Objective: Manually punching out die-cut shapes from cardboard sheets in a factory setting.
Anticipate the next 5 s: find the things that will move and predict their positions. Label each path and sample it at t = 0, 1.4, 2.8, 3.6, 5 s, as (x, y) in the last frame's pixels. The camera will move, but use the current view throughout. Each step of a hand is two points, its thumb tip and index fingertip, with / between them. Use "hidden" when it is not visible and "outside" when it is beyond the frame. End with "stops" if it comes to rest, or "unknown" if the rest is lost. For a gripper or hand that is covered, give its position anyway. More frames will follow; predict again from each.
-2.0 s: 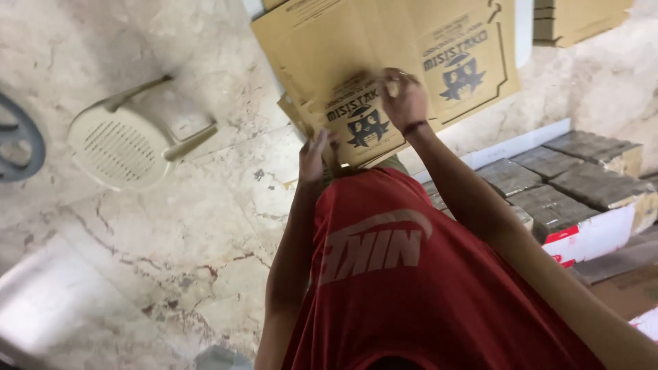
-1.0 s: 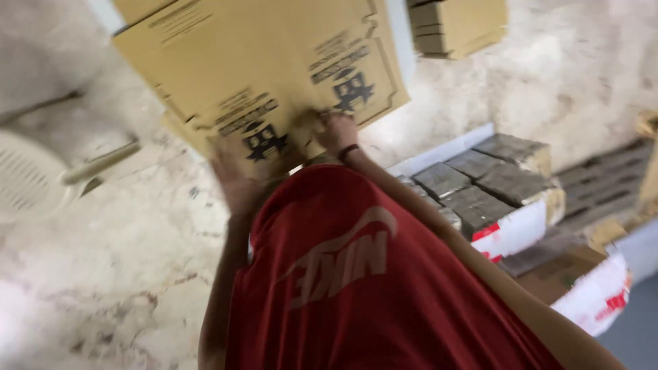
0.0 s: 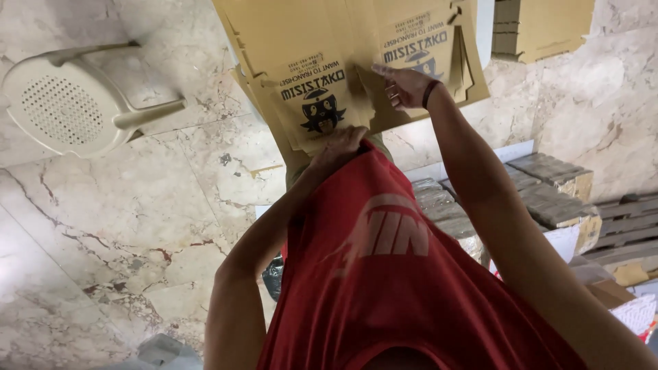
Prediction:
printed die-cut cardboard sheet: (350, 46) (357, 28) (359, 35) (363, 27) (363, 31)
left hand: (361, 146)/(364, 135) (313, 58)/outside (363, 51)/(385, 63) (356, 40)/(370, 40) (354, 88)/(355, 85)
right hand: (378, 78)/(382, 80) (383, 52)/(378, 68) (382, 50)/(389, 55) (374, 35)/(382, 37) (420, 63)/(427, 80)

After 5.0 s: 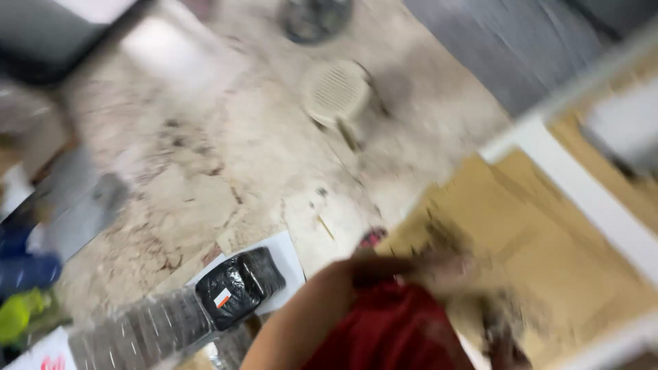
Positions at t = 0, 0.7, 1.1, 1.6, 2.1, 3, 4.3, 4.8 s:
printed die-cut cardboard sheet: (504, 267) (499, 264) (483, 263) (457, 262) (450, 275) (459, 280) (483, 312) (496, 291)
left hand: (457, 278)/(459, 278) (501, 201)/(511, 188) (477, 208)/(482, 196) (415, 215)/(420, 197) (400, 232)/(402, 209) (382, 236)/(387, 216) (402, 346)/(405, 342) (409, 279)/(410, 274)
right hand: (512, 324)/(500, 339) (439, 300)/(431, 297) (440, 323)/(442, 327) (445, 319)/(447, 323) (451, 345)/(451, 339) (487, 369)/(500, 366) outside (586, 368)/outside

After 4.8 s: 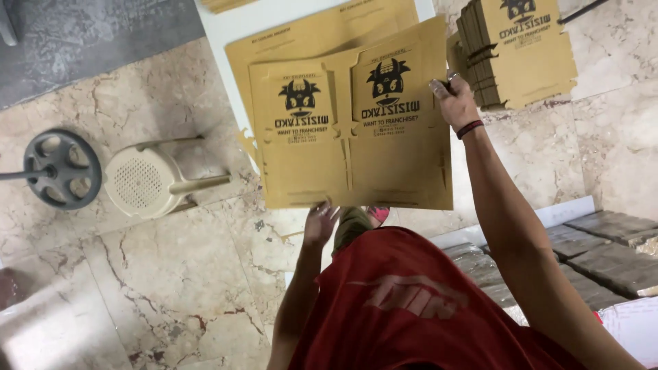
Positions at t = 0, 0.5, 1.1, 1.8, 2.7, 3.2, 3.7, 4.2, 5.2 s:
printed die-cut cardboard sheet: (352, 125) (335, 107) (333, 97) (339, 94) (331, 94) (337, 94) (337, 97) (327, 104) (330, 106)
cardboard waste strip: hidden hidden hidden hidden hidden (442, 116) (462, 142) (440, 136) (412, 152)
left hand: (323, 196)/(319, 194) (335, 183)/(343, 181) (423, 126)/(400, 92) (413, 130)/(409, 87) (411, 139)/(408, 90) (395, 121)/(410, 89) (377, 136)/(413, 122) (385, 149)/(412, 135) (363, 139)/(400, 130)
right hand: (431, 81)/(440, 74) (444, 122)/(459, 126) (432, 142)/(431, 148) (439, 137)/(438, 141) (439, 132)/(437, 136) (430, 140)/(449, 154) (415, 144)/(405, 158) (402, 145)/(396, 155) (359, 164)/(355, 171)

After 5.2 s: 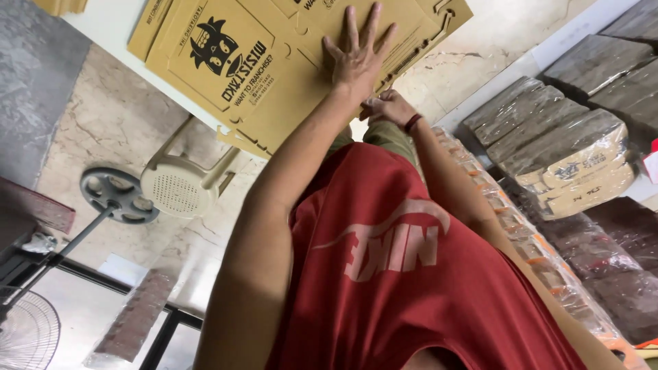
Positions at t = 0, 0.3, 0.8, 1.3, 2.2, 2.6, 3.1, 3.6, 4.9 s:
printed die-cut cardboard sheet: (293, 46) (292, 48) (300, 47) (299, 44) (311, 26) (308, 12) (306, 3) (286, 15) (305, 8)
cardboard waste strip: (424, 49) (422, 48) (422, 54) (424, 49) (432, 19) outside outside outside (286, 33)
left hand: (353, 66)/(397, 25) (348, 59)/(395, 21) (348, 62)/(392, 22) (336, 50)/(394, 22) (354, 35)/(389, 6) outside outside outside (290, 31)/(301, 26)
right hand: (364, 102)/(362, 109) (360, 93)/(358, 109) (367, 83)/(366, 108) (370, 88)/(371, 105) outside (422, 31)/(426, 24) (447, 11)/(443, 21) outside outside

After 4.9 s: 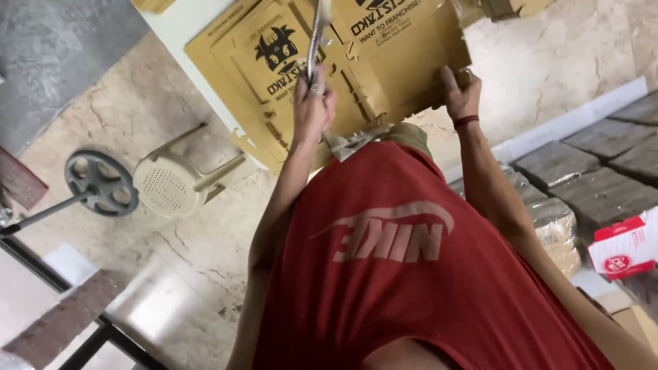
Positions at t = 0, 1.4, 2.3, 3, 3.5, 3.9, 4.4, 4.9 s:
printed die-cut cardboard sheet: (334, 62) (332, 57) (329, 67) (336, 64) (292, 89) stops
printed cardboard box blank: (401, 43) (398, 20) (384, 40) (388, 41) (385, 24) (399, 24) (514, 15) (578, 90)
cardboard waste strip: (314, 77) (430, 12) (448, 42) outside (331, 88) (330, 81) (371, 37) (453, 41)
left hand: (321, 72)/(329, 71) (401, 9)/(395, 24) outside outside (256, 3)/outside (245, 10)/outside outside outside
right hand: (436, 72)/(436, 77) (435, 88)/(438, 96) (432, 84)/(438, 96) (448, 96)/(440, 87) (443, 92)/(438, 88) (441, 90)/(440, 108) (507, 87)/(501, 90) (624, 146)/(640, 162)

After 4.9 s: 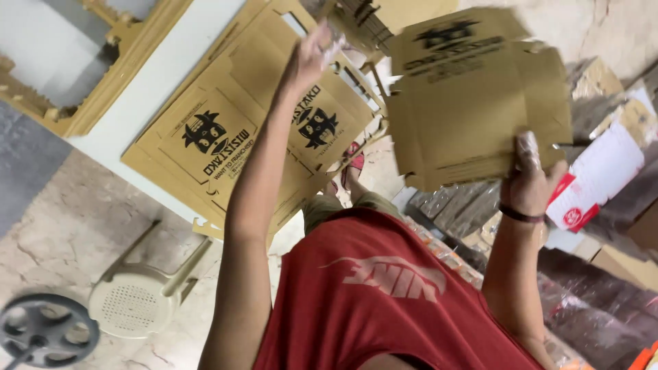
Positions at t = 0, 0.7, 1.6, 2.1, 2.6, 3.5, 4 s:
printed die-cut cardboard sheet: (226, 164) (226, 164) (226, 164) (226, 164) (226, 164) (226, 164) (241, 149)
printed cardboard box blank: (475, 101) (330, 137) (336, 147) (339, 145) (343, 142) (315, 121) (321, 120)
cardboard waste strip: (365, 87) (396, 130) stops
left hand: (332, 43)/(327, 21) (291, 155)/(264, 139) (354, 198)/(337, 165) (327, 178)/(330, 173) (332, 181)/(338, 166) (316, 184)/(335, 167) (302, 220)/(283, 204)
right hand: (527, 134)/(544, 142) (371, 138)/(368, 146) (369, 142)/(372, 151) (405, 133)/(367, 145) (401, 133)/(369, 141) (379, 133)/(378, 132) (366, 134)/(363, 136)

